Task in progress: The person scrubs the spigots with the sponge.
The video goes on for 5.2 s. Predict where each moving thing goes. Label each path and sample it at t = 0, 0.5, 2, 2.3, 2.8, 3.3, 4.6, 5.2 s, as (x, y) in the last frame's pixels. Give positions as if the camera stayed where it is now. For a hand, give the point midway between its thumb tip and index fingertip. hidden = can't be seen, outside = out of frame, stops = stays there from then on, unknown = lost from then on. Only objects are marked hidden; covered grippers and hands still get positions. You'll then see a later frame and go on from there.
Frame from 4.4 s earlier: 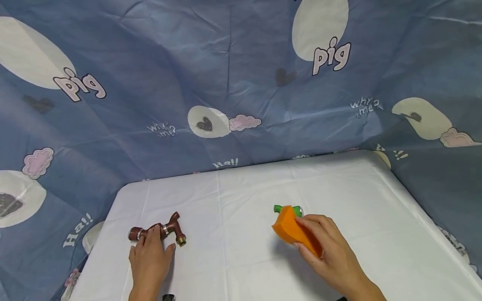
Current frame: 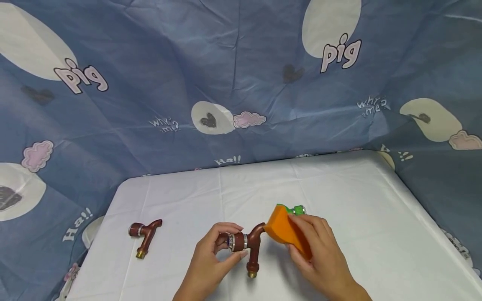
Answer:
orange sponge: (286, 229) (257, 273) (253, 261) (256, 244) (249, 257) (255, 251) (255, 264) (267, 240)
brown spigot: (252, 242) (248, 239) (245, 232) (239, 258) (232, 251) (238, 255) (238, 252) (250, 260)
left hand: (238, 242) (231, 240) (225, 236) (221, 244) (217, 243) (222, 251) (230, 250) (233, 256)
right hand: (282, 230) (255, 273) (252, 263) (252, 249) (249, 258) (253, 254) (252, 267) (263, 244)

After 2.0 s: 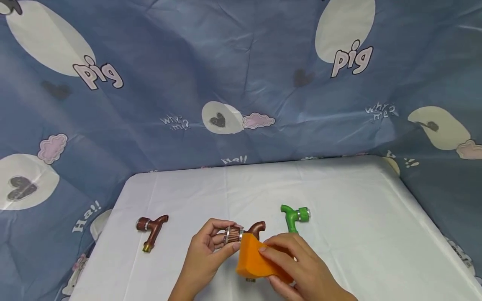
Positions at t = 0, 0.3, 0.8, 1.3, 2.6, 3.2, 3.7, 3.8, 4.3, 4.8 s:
orange sponge: (261, 259) (264, 243) (257, 255) (262, 250) (263, 263) (274, 240) (277, 248) (272, 255) (275, 248) (275, 249)
brown spigot: (252, 232) (246, 256) (239, 249) (245, 253) (245, 251) (257, 258) (251, 248) (247, 249) (251, 250) (246, 244)
left hand: (233, 234) (228, 241) (225, 241) (229, 248) (237, 248) (240, 254) (232, 245) (232, 244) (233, 246) (224, 239)
right hand: (260, 262) (260, 248) (257, 256) (260, 253) (260, 265) (270, 244) (272, 248) (267, 256) (269, 248) (269, 250)

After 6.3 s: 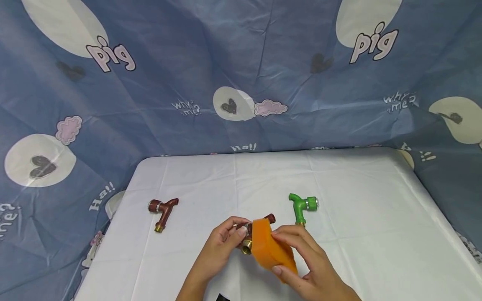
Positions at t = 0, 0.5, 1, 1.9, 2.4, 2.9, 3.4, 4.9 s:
orange sponge: (272, 249) (277, 230) (284, 225) (256, 246) (272, 232) (264, 248) (278, 230) (278, 232)
brown spigot: (251, 231) (255, 238) (245, 224) (258, 221) (250, 219) (262, 221) (255, 228) (254, 234)
left hand: (244, 227) (251, 239) (241, 230) (251, 234) (247, 236) (252, 237) (251, 245) (250, 237)
right hand: (268, 249) (272, 232) (279, 226) (254, 248) (269, 234) (263, 250) (276, 232) (278, 234)

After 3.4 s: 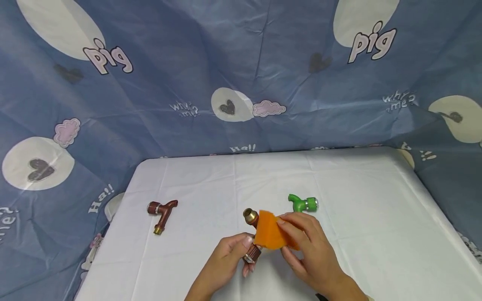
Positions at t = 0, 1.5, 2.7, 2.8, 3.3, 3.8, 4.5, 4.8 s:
orange sponge: (276, 232) (277, 233) (276, 231) (277, 232) (282, 239) (259, 246) (270, 236) (278, 234)
brown spigot: (254, 230) (253, 235) (251, 233) (251, 232) (251, 226) (260, 220) (258, 219) (254, 230)
left hand: (249, 247) (249, 239) (248, 236) (248, 235) (242, 232) (246, 229) (246, 230) (239, 237)
right hand: (275, 234) (276, 236) (270, 234) (272, 235) (276, 241) (256, 248) (271, 238) (278, 236)

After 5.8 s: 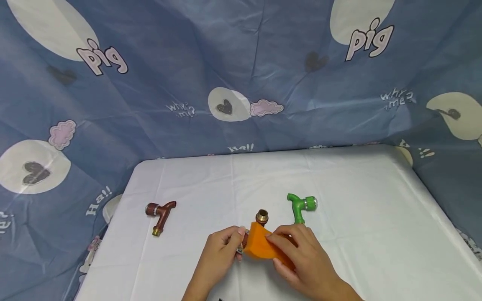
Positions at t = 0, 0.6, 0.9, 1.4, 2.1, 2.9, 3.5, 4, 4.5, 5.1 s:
orange sponge: (266, 244) (281, 227) (274, 229) (285, 227) (267, 240) (293, 216) (286, 230) (287, 228) (280, 237) (283, 238)
brown spigot: (259, 223) (253, 233) (243, 236) (253, 220) (252, 219) (261, 228) (256, 234) (264, 225) (260, 223) (250, 218)
left hand: (241, 233) (242, 230) (248, 228) (242, 224) (240, 221) (243, 223) (245, 224) (242, 222) (238, 219) (229, 215)
right hand: (265, 246) (279, 233) (271, 234) (283, 229) (262, 245) (288, 219) (281, 234) (284, 225) (275, 232) (276, 235)

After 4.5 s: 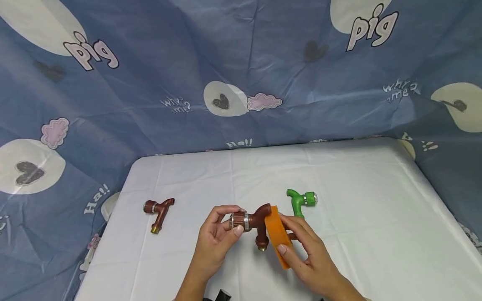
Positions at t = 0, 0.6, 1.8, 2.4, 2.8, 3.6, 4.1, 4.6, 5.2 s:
orange sponge: (279, 236) (282, 237) (283, 232) (262, 235) (277, 225) (260, 229) (281, 214) (265, 226) (301, 227)
brown spigot: (258, 222) (248, 216) (243, 213) (255, 218) (250, 222) (240, 232) (254, 228) (245, 231) (259, 216)
left hand: (236, 218) (226, 214) (223, 215) (244, 223) (241, 219) (242, 217) (249, 222) (248, 221) (243, 213)
right hand: (274, 231) (275, 234) (276, 231) (259, 238) (275, 228) (256, 236) (274, 221) (262, 233) (296, 229)

